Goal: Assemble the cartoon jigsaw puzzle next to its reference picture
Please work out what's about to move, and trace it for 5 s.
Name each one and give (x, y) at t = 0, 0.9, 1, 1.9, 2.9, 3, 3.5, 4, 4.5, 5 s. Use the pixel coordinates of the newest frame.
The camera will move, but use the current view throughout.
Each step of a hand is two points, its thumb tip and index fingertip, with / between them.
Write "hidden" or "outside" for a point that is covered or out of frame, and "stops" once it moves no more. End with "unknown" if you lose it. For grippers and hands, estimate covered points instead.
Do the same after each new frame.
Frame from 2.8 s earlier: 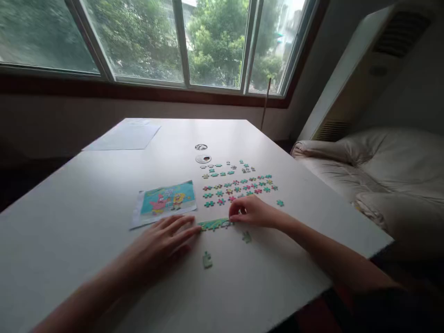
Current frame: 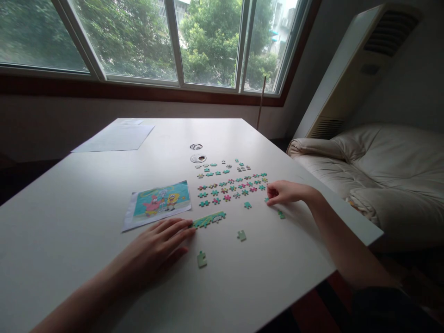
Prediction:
green edge puzzle piece: (282, 215) (282, 215) (282, 215) (282, 215) (277, 213) (262, 208) (228, 213) stops
right hand: (269, 205)/(272, 201) (274, 199)/(279, 200) (281, 202)/(281, 200) (287, 203)/(295, 206) (277, 217)/(279, 213) (263, 213)/(264, 210) (229, 212)/(226, 211) (228, 210)/(226, 212) (228, 211)/(227, 212) (268, 194)/(268, 195)

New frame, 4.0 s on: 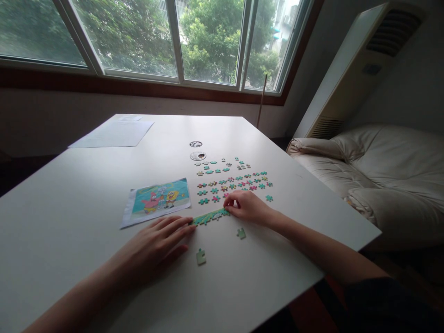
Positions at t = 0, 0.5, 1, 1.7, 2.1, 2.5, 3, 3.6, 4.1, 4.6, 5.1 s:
teal edge puzzle piece: (269, 198) (269, 198) (269, 198) (267, 197) (241, 196) (232, 211) stops
right hand: (228, 209)/(225, 210) (228, 209)/(226, 210) (268, 192)/(267, 194) (269, 200)/(270, 198) (242, 197)/(243, 196) (234, 208)/(232, 209) (239, 203)/(237, 205) (250, 207)/(246, 204) (245, 212)/(243, 208) (249, 210)/(246, 207) (245, 212)/(243, 209)

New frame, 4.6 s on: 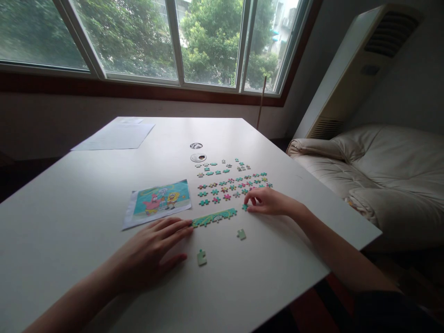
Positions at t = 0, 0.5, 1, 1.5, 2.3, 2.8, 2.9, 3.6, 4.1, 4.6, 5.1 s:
teal corner puzzle piece: (237, 160) (237, 160) (237, 160) (237, 160) (237, 160) (237, 160) (237, 160) (237, 159) (237, 161) (231, 166) (247, 192)
right hand: (250, 210)/(247, 207) (245, 213)/(243, 209) (245, 212)/(243, 209) (247, 211)/(245, 207) (247, 211)/(245, 208) (249, 208)/(246, 203) (251, 198)/(249, 194) (237, 162)/(236, 158) (234, 160)/(236, 159) (233, 170)/(232, 169) (250, 194)/(245, 193)

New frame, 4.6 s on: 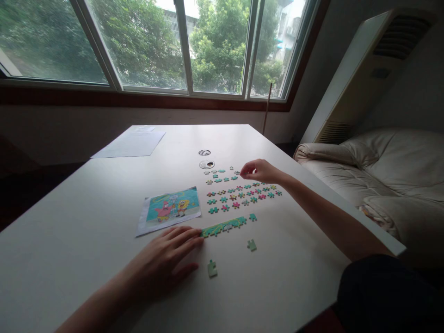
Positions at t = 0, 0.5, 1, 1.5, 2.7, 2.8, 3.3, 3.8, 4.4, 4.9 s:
teal corner puzzle piece: (240, 174) (257, 200) (260, 210) (260, 210) hidden hidden hidden hidden hidden (254, 216)
right hand: (243, 177)/(241, 177) (260, 203)/(255, 201) (266, 205)/(265, 206) (263, 215)/(260, 210) (250, 220)/(248, 218) (250, 220)/(247, 218) (250, 218)/(247, 217) (249, 221)/(247, 217) (248, 222)/(247, 218) (255, 220)/(254, 216)

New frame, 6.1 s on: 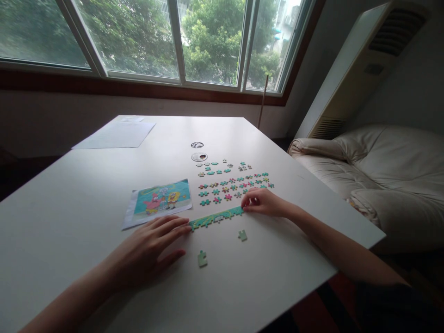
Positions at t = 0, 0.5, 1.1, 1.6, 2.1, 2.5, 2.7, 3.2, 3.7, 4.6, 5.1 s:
light green corner puzzle piece: (203, 260) (203, 260) (203, 260) (202, 260) (195, 270) stops
light green corner puzzle piece: (242, 236) (242, 236) (242, 236) (242, 235) (257, 237) stops
left hand: (180, 248)/(192, 231) (181, 247)/(194, 230) (182, 247)/(195, 229) (183, 285)/(204, 262) (171, 297)/(198, 273) (170, 294)/(198, 269) (171, 295)/(196, 275) (173, 294)/(197, 269) (170, 243)/(185, 232) (175, 242)/(190, 230) (187, 257)/(169, 262)
right hand: (245, 210)/(244, 209) (245, 209)/(244, 209) (245, 206)/(243, 207) (245, 239)/(242, 234) (260, 246)/(257, 236) (262, 245)/(260, 234) (265, 246)/(260, 233) (262, 245)/(258, 234) (252, 212)/(246, 206) (249, 212)/(246, 207) (258, 237)/(261, 225)

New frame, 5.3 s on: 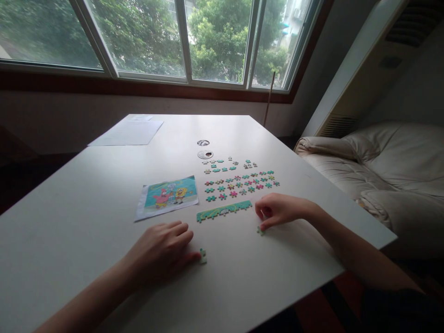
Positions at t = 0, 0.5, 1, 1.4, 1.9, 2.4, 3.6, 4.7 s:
small green puzzle piece: (248, 162) (248, 162) (248, 162) (248, 162) (248, 162) (248, 161) (246, 158) (265, 203)
left hand: (198, 250)/(181, 252) (198, 251)/(182, 252) (190, 236)/(185, 240) (188, 233)/(194, 221) (189, 235)/(197, 222) stops
right hand: (263, 232)/(266, 221) (264, 234)/(265, 222) (263, 229)/(263, 222) (262, 225)/(263, 221) (258, 182)/(260, 182) (248, 163)/(247, 160) (246, 163)/(247, 159) (266, 207)/(266, 206)

